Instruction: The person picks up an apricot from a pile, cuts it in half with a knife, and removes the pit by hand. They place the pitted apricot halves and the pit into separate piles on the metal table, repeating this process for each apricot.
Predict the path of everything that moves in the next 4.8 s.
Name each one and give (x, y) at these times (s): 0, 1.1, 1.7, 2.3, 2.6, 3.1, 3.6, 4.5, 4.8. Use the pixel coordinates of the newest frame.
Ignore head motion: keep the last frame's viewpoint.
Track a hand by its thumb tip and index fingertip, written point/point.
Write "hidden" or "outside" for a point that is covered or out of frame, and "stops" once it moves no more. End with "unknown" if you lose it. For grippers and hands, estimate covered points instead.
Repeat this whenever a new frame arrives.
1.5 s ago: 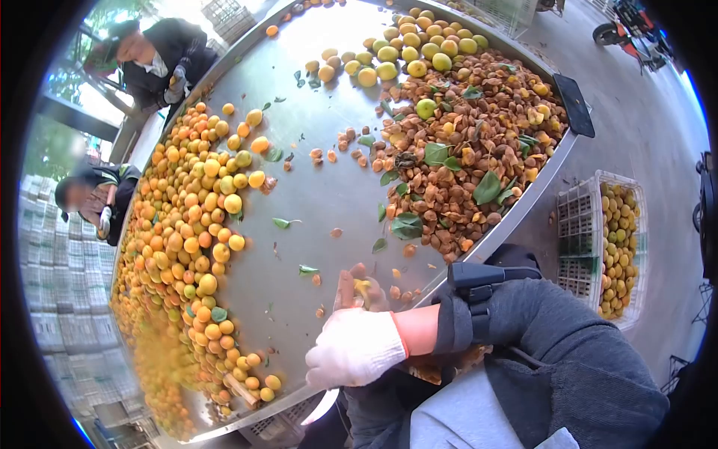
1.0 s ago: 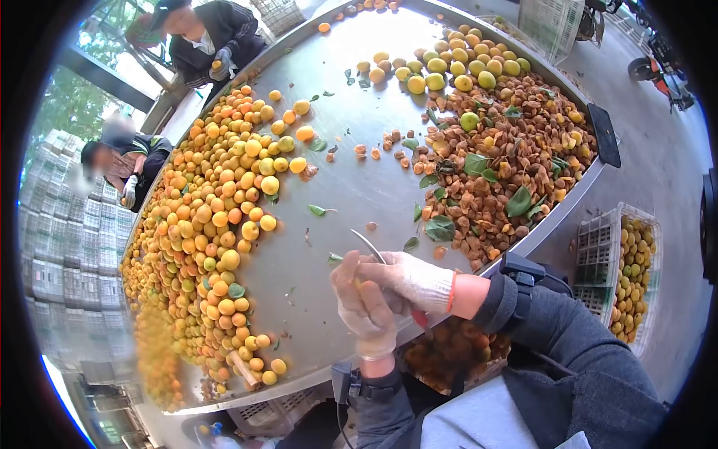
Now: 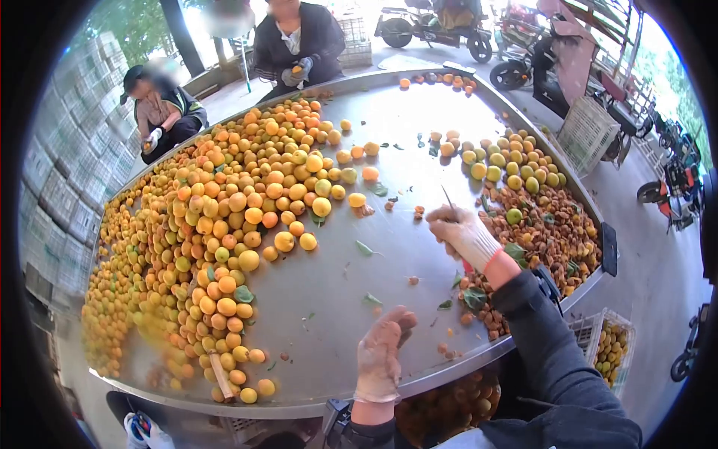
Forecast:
curved knife with red handle: (458, 230) (470, 279) (423, 343) (423, 348) (422, 350) (427, 354) (424, 349) stops
orange-yellow apricot: hidden (367, 321) (382, 322) (384, 328) (383, 331) (385, 338) (396, 340) (405, 332) (406, 339)
left hand: (395, 325)/(399, 310) (365, 330)/(357, 306) (371, 326)/(375, 306) (374, 330)/(377, 312) (373, 334)/(375, 315) (377, 339)/(384, 321) (411, 343)/(391, 322) (423, 332)/(395, 310) (421, 347)/(404, 319)
right hand: (433, 227)/(430, 222) (454, 263)/(443, 257) (414, 351)/(401, 346) (413, 352)/(405, 345) (413, 352)/(405, 346) (418, 357)/(409, 350) (418, 353)/(410, 349) (413, 345)/(407, 339) (415, 365)/(406, 364)

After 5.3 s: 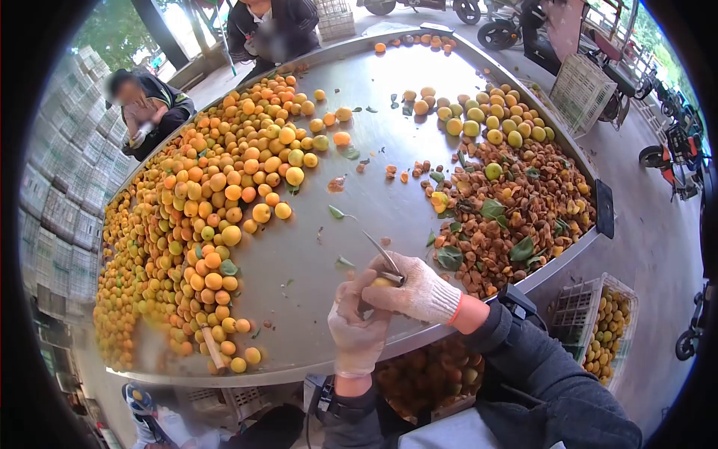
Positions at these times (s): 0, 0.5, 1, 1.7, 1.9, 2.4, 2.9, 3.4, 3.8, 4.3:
curved knife with red handle: (396, 271) (407, 259) (458, 260) (423, 254) (453, 226) (392, 278) (408, 262) (449, 216) (441, 229) (407, 247)
orange-yellow apricot: (381, 284) (339, 295) (392, 302) (388, 297) (354, 294) (349, 293) (341, 297) (411, 339) hidden hidden
large orange-yellow apricot: (261, 213) (261, 213) (261, 213) (261, 213) (261, 213) (261, 213) (261, 213) (261, 213) (260, 214) (311, 238)
left hand: (391, 297)/(372, 271) (316, 292)/(340, 273) (378, 288)/(398, 285) (375, 287)/(394, 279) (345, 285)/(347, 269) (339, 285)/(346, 269) (328, 289)/(335, 276) (429, 350)/(416, 324) (260, 214)/(242, 206) (297, 236)/(302, 222)
right hand: (369, 293)/(370, 280) (380, 269)/(378, 251) (424, 247)/(418, 234) (413, 227)/(413, 217) (431, 219)/(431, 206) (389, 287)/(386, 271) (391, 267)/(386, 262) (422, 215)/(417, 216) (426, 206)/(415, 201) (391, 253)/(380, 246)

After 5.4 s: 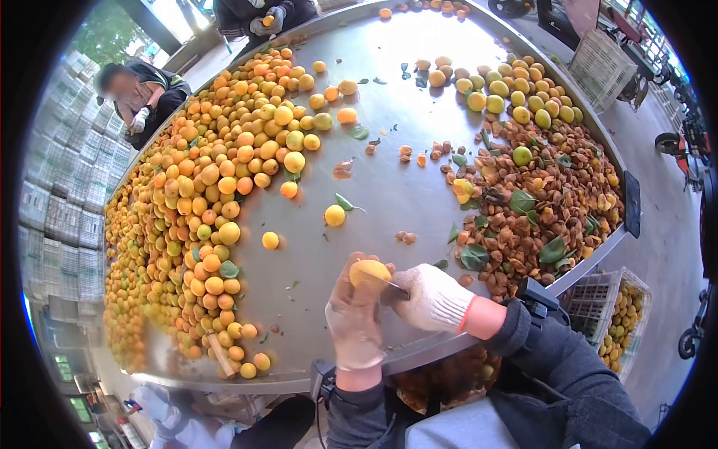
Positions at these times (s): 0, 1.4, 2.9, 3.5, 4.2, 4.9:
curved knife with red handle: (402, 291) (400, 298) (424, 284) (497, 268) (447, 250) (411, 302)
large orange-yellow apricot: (369, 276) (380, 293) (347, 291) (425, 305) (414, 313) (381, 281)
left hand: (370, 278)/(364, 257) (407, 303)/(378, 267) (315, 285)/(345, 261) (406, 281)/(427, 286) (392, 282)/(421, 285) (366, 283)/(384, 270)
right hand: (396, 297)/(390, 291) (387, 321)/(380, 323) (408, 299)/(398, 285) (458, 260)/(448, 243) (435, 219)/(434, 204) (415, 305)/(396, 291)

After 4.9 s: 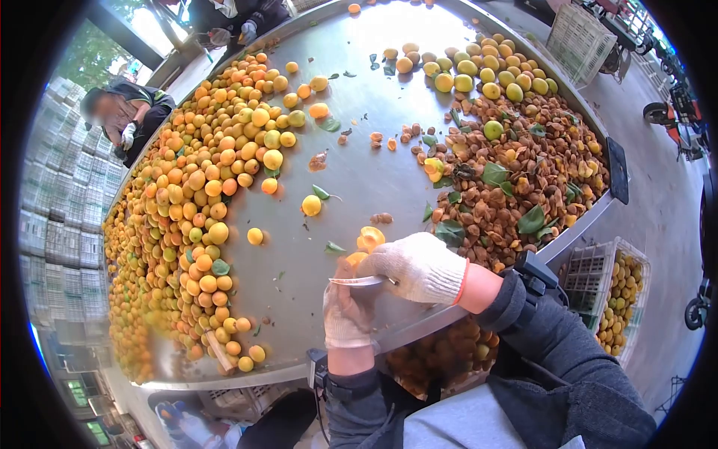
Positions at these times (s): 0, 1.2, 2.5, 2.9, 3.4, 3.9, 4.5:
curved knife with red handle: (384, 280) (453, 175) (380, 279) (382, 279) (385, 281) (396, 241) (444, 213)
large orange-yellow apricot: (357, 263) (437, 349) hidden hidden hidden hidden hidden
yellow apricot: (311, 205) (311, 205) (332, 257) (350, 265) (312, 269) (365, 261) (374, 267)
left hand: (340, 264)/(360, 252) (359, 266)/(337, 241) (311, 266)/(327, 239) (354, 272)/(339, 245) (326, 280)/(305, 247) (373, 269)/(361, 239) (355, 258)/(371, 247)
right hand: (388, 282)/(368, 269) (419, 162)/(414, 172) (374, 289)/(361, 288) (376, 287)/(363, 282) (382, 299)/(377, 299) (370, 261)/(369, 249) (421, 187)/(412, 172)

